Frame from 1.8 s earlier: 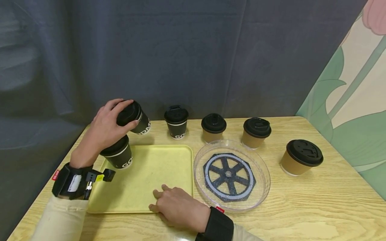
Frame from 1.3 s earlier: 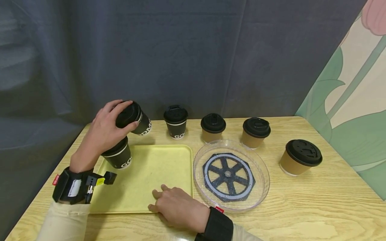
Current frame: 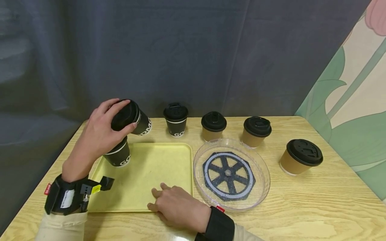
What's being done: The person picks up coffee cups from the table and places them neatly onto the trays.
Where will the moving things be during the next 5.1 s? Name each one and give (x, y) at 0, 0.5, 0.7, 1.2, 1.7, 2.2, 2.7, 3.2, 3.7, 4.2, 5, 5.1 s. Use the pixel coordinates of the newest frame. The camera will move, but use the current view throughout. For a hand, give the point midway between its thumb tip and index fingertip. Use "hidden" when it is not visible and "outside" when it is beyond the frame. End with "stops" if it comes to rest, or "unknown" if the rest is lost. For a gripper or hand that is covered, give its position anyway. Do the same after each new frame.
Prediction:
black lidded coffee cup with white lettering: (132, 118) (133, 120) (134, 121) (135, 125) (135, 129) (133, 133) (136, 137) (137, 140) (137, 142) (137, 144) (138, 150) (138, 152)
left hand: (136, 114) (138, 116) (139, 117) (142, 121) (142, 126) (141, 131) (143, 135) (145, 137) (146, 139) (147, 142) (149, 147) (149, 148)
right hand: (156, 212) (156, 212) (156, 212) (156, 212) (157, 212) (160, 212) (166, 216) stops

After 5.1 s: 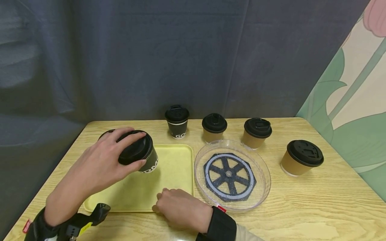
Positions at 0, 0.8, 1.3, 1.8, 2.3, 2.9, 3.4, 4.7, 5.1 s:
black lidded coffee cup with white lettering: (139, 152) (142, 159) (143, 164) (143, 168) (143, 172) (143, 175) stops
left hand: (150, 148) (153, 154) (154, 158) (155, 164) (155, 168) (155, 170) (156, 172) (155, 178) (155, 176)

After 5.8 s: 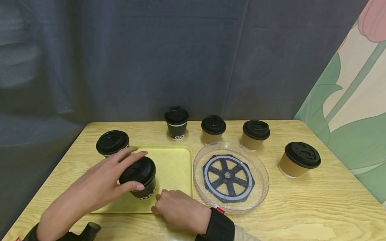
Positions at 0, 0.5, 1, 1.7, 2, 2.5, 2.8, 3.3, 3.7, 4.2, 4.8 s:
left hand: (150, 169) (138, 164) (122, 171) (119, 197) (121, 204) (122, 211) (124, 212) (125, 214) stops

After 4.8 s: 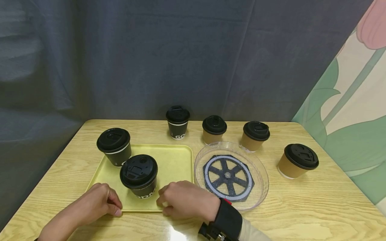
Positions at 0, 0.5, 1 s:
right hand: (168, 210) (169, 186) unknown

